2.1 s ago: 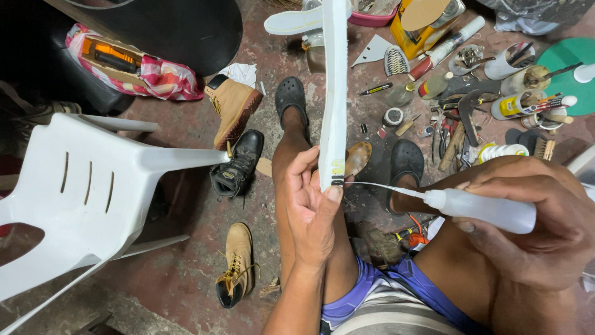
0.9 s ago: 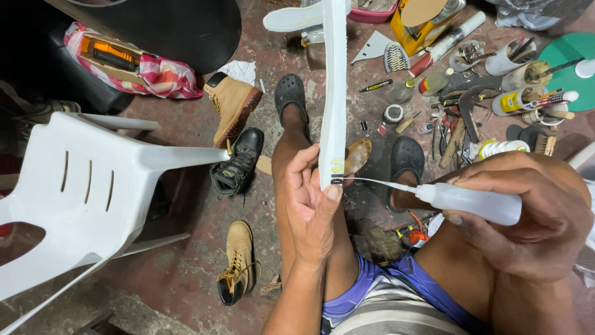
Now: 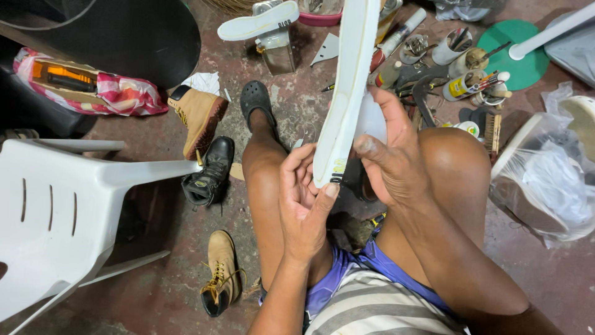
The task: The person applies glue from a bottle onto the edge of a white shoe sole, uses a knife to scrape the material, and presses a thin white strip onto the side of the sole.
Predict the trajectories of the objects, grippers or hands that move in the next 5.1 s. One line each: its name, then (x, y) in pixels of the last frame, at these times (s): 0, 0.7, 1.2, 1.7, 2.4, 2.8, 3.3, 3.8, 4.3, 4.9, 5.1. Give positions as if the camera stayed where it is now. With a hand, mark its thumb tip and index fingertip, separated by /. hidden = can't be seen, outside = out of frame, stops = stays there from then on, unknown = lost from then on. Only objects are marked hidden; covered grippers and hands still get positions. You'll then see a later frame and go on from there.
white shoe sole with partial black lettering: (348, 88) (345, 91) (342, 92) (343, 92) (347, 91) (352, 88) (340, 88) (349, 87) (313, 97) (282, 107) (256, 128)
translucent glue bottle with nozzle: (370, 121) (366, 128) (363, 130) (363, 130) (363, 129) (365, 124) (376, 124) (528, 113) (474, 112) (341, 133) (329, 135)
left hand: (335, 187)/(310, 146) (335, 186)/(306, 143) (332, 184)/(299, 144) (332, 185)/(302, 147) (337, 183)/(310, 147) (351, 193)/(312, 146) (303, 157)/(290, 132) (294, 149)/(286, 121) (283, 144)/(272, 124) (249, 150)/(239, 133) (232, 175)/(224, 158)
right hand: (360, 139)/(361, 89) (339, 148)/(353, 100) (335, 148)/(351, 101) (336, 149)/(351, 103) (340, 142)/(354, 99) (350, 129)/(353, 101) (394, 112)/(371, 106) (562, 121)/(529, 103) (486, 102)/(483, 84) (350, 124)/(349, 110) (340, 127)/(335, 114)

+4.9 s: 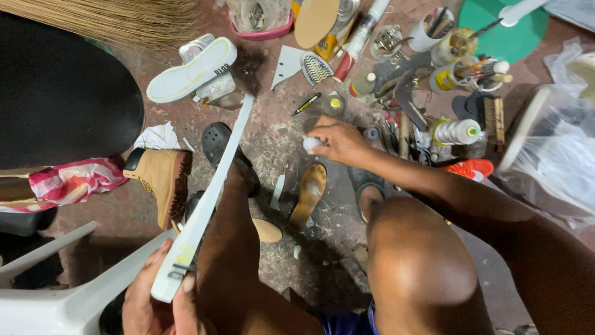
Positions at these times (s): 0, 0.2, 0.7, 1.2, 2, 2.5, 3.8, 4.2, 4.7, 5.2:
white shoe sole with partial black lettering: (212, 195) (198, 212) (217, 193) (220, 199) (186, 232) (230, 224) (177, 240) (198, 263) (315, 320) outside
translucent glue bottle with nozzle: (312, 144) (301, 143) (284, 147) stops
white angular backing sheet: (288, 64) (288, 64) (288, 64) (288, 64) (288, 64) (278, 71) (275, 93) (266, 114) stops
small black letter O: hidden hidden hidden hidden hidden hidden hidden hidden (327, 321) outside
left hand: (183, 270)/(167, 253) (182, 284)/(167, 268) (189, 274)/(169, 255) (194, 285)/(167, 266) (173, 305)/(145, 292) (200, 290)/(184, 272) (162, 320)/(132, 304) (169, 329)/(144, 309) outside/(270, 324) outside
right hand: (311, 153)/(306, 137) (304, 151)/(296, 138) (311, 137)/(307, 131) (309, 147)/(304, 140) (330, 158)/(328, 157) (284, 76)/(284, 80) (288, 105)/(291, 102) (334, 142)/(331, 142) (345, 324)/(338, 315) outside

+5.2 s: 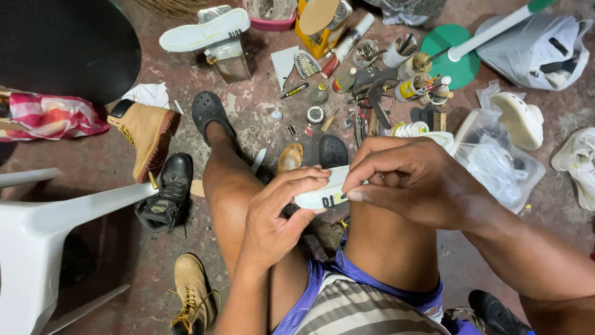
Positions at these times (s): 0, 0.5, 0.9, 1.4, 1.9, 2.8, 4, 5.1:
white shoe sole with partial black lettering: (358, 177) (366, 173) (365, 171) (369, 171) (372, 170) (389, 172) stops
left hand: (315, 208)/(321, 182) (316, 206)/(319, 178) (318, 204)/(321, 177) (319, 205)/(323, 179) (321, 204)/(323, 179) (349, 212)/(333, 186) (350, 206)/(345, 193) (354, 205)/(348, 192)
right hand: (359, 197)/(350, 191) (354, 199)/(344, 191) (351, 195)/(343, 189) (355, 197)/(346, 189) (350, 195)/(349, 186) (392, 192)/(388, 174) stops

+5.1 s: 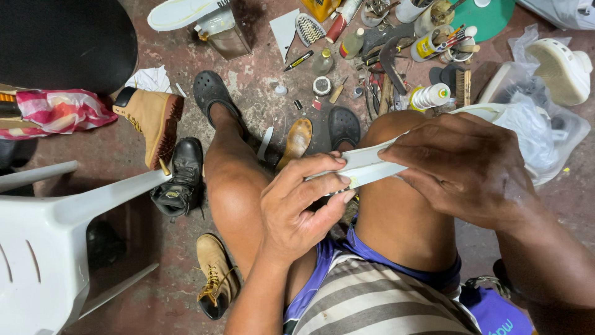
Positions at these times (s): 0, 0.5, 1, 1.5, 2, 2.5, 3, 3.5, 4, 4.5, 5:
white shoe sole with partial black lettering: (390, 154) (391, 154) (398, 151) (398, 149) (400, 149) (405, 147) (406, 143) (407, 141) (404, 143) (404, 142) (392, 151)
left hand: (352, 190)/(343, 177) (355, 194)/(334, 167) (330, 190)/(339, 165) (342, 184)/(334, 154) (337, 196)/(337, 162) (340, 191)/(330, 144) (337, 194)/(338, 156) (344, 187)/(322, 125) (334, 194)/(334, 142) (342, 190)/(321, 124) (317, 183)/(334, 137)
right hand: (399, 173)/(392, 152) (398, 174)/(391, 153) (398, 174)/(392, 153) (395, 172)/(389, 153) (395, 174)/(390, 153) (395, 177)/(389, 158) (398, 175)/(394, 154) (398, 175)/(391, 154) (395, 175)/(388, 154) (393, 175)/(387, 157) (387, 172)/(379, 155)

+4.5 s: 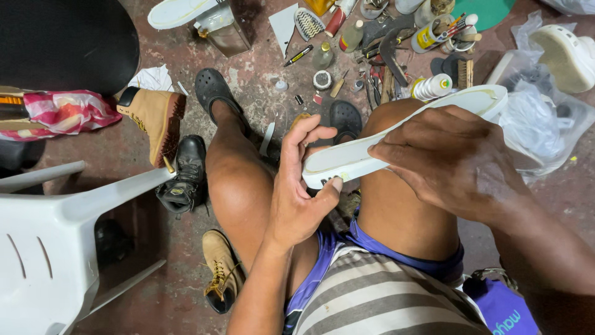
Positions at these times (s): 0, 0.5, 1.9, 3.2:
white shoe sole with partial black lettering: (398, 136) (386, 145) (372, 146) (344, 145)
small black letter O: (337, 179) (335, 179) hidden (311, 189)
left hand: (338, 185)/(316, 120) (313, 177)/(329, 133) (326, 185)/(331, 142) (271, 149)/(305, 145)
right hand: (389, 169)/(381, 150) (383, 166)/(374, 148) (379, 167)/(358, 151) (342, 164)/(333, 159)

